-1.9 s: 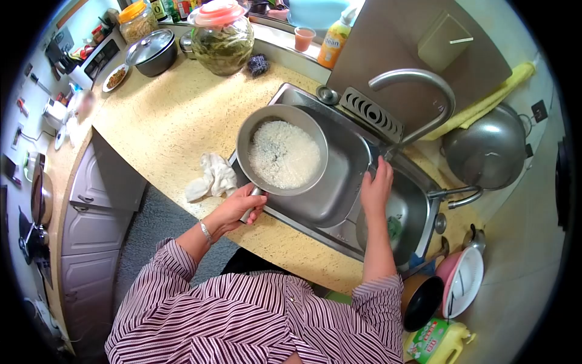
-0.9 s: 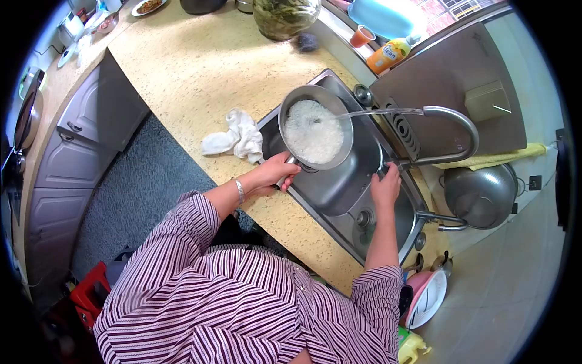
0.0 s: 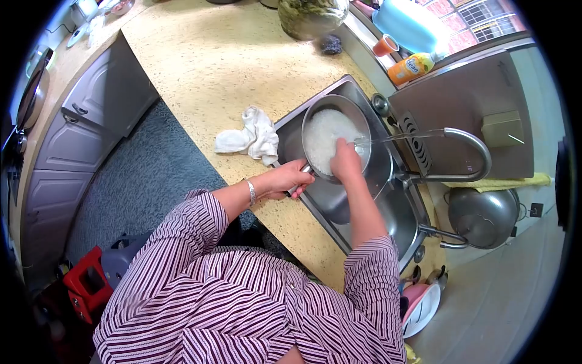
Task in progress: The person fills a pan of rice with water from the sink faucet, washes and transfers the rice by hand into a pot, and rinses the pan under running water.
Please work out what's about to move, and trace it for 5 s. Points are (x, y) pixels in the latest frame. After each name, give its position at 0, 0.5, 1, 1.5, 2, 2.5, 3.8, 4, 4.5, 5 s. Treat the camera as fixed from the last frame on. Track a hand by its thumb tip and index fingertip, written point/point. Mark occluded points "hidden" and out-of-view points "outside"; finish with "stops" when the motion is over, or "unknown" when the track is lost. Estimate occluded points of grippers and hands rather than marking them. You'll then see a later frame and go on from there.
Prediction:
steel saucepan with handle: (336, 136) (336, 139) (340, 144) (341, 146) (345, 149) (349, 154) (329, 143) (316, 151) (329, 183) (345, 197)
gold pot with black interior: (401, 311) (401, 311) (401, 311) (401, 311) (401, 311) (385, 313) (364, 256) (358, 263) (353, 272) (353, 272)
white rice: (327, 136) (327, 133) (329, 138) (338, 149) (342, 150) (345, 155) (325, 148) (314, 153) (326, 184) (330, 186)
left hand: (315, 181)/(311, 178) (314, 180)/(310, 178) (314, 184)/(311, 181) (314, 183)/(311, 181) (315, 185)/(314, 182) (316, 187)/(313, 184) (286, 191)/(287, 184) (272, 201)/(271, 195) (280, 228)/(281, 223) (302, 241)/(301, 236)
right hand: (334, 157)/(341, 143) (317, 161)/(326, 142) (316, 158)/(326, 137) (367, 167)/(366, 160) (384, 183)/(388, 168) (381, 304)/(391, 303) (337, 284)/(345, 286) (329, 288)/(334, 290) (357, 226)/(365, 214) (338, 170)/(349, 172)

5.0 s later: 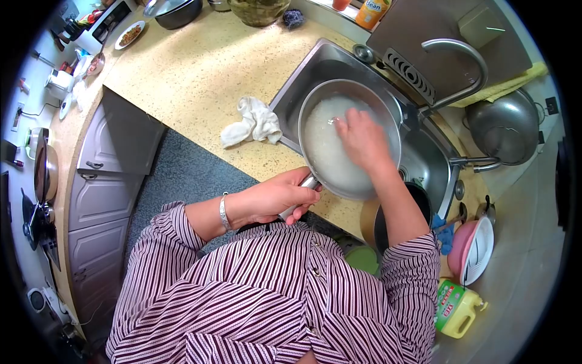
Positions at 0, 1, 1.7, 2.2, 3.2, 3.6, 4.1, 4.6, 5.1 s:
steel saucepan with handle: (347, 139) (361, 140) (373, 155) (367, 150) (369, 137) (376, 138) (373, 140) (375, 141) (384, 142)
white rice: (333, 136) (347, 135) (371, 155) (366, 149) (358, 133) (372, 131) (369, 132) (370, 139) (381, 140)
left hand: (319, 196)/(320, 193) (328, 191)/(328, 190) (334, 204)/(332, 199) (326, 193)/(327, 191) (331, 177)/(333, 175) (339, 178)/(338, 177) (336, 180)/(337, 178) (337, 181)/(339, 179) (342, 177)/(343, 175)
right hand: (338, 122)/(350, 121) (355, 143)/(354, 142) (403, 209)/(405, 206) (396, 218)/(399, 214) (364, 149)/(374, 152) (344, 150)/(356, 149) (358, 143)/(356, 141) (402, 145)/(401, 145) (405, 216)/(408, 213)

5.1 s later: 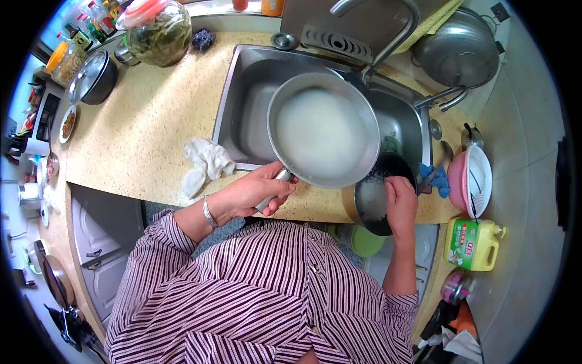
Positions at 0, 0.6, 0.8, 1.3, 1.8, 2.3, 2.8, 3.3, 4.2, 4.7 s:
white rice: (319, 130) (322, 130) (314, 130) (331, 123) (324, 126) (316, 128) (323, 130) (323, 126) stops
right hand: (383, 187)/(386, 182) (363, 126)/(363, 126) (333, 109)/(343, 105) (294, 134)/(302, 129) (300, 167)/(301, 161) (323, 145)/(319, 142) (383, 194)/(384, 190) (396, 155)/(392, 157) (319, 145)/(326, 145) (297, 159)/(299, 151)

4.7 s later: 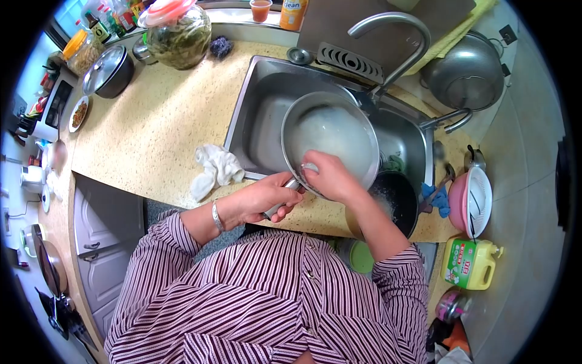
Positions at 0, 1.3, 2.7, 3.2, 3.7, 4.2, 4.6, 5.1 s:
right hand: (305, 171)/(306, 164) (402, 196)/(400, 193) (303, 155)/(309, 152) (320, 148)/(321, 148) (384, 208)/(386, 201) (400, 183)/(396, 183) (348, 134)/(358, 132) (327, 151)/(336, 154)

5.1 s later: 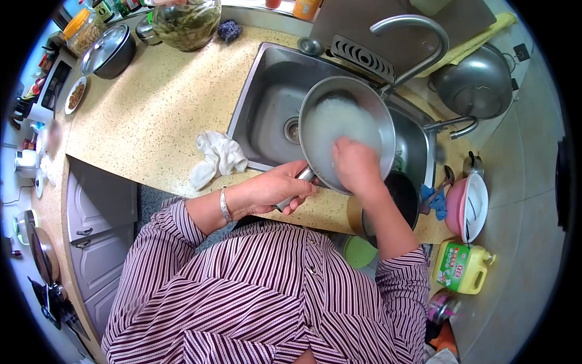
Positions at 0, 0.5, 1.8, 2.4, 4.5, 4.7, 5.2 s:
steel saucepan with handle: (346, 135) (343, 137) (330, 118) (320, 111) (312, 86) (315, 85) (320, 83)
white rice: (340, 127) (347, 130) (329, 117) (323, 123) (326, 98) (329, 96) (333, 93)
left hand: (316, 189)/(314, 185) (312, 193)/(315, 186) (300, 177)/(300, 172) (293, 173)/(291, 166) (285, 161)/(283, 144) stops
right hand: (335, 146)/(343, 150) (310, 146)/(316, 146) (383, 209)/(383, 200) (391, 212)/(388, 202) unknown

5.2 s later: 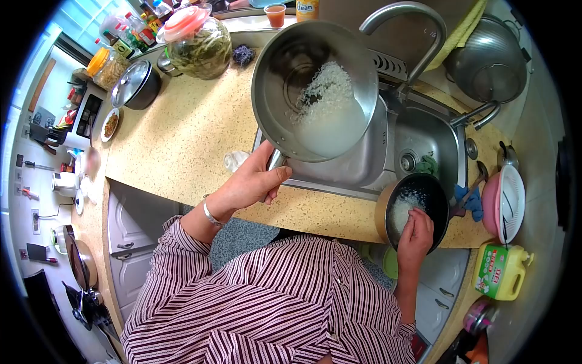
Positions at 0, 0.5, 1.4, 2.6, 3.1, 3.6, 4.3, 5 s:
steel saucepan with handle: (315, 91) (322, 89) (328, 129) (333, 123) (346, 139) (353, 133) stops
white rice: (330, 98) (335, 99) (338, 147) (328, 153) (348, 163) (356, 153) (357, 156) (357, 135)
left hand: (291, 170)/(290, 152) (294, 171)/(293, 153) (303, 192)/(309, 178) (315, 189)/(317, 183) (320, 198)/(325, 191) (324, 194)/(330, 183) (329, 195)/(333, 182) (332, 199)/(332, 189)
right hand: (413, 219)/(412, 213) (413, 221)/(413, 213) (374, 144)/(372, 138) (320, 142)/(321, 138) (367, 123)/(365, 124) (410, 214)/(412, 206) (385, 136)/(387, 136) (334, 149)/(348, 155)

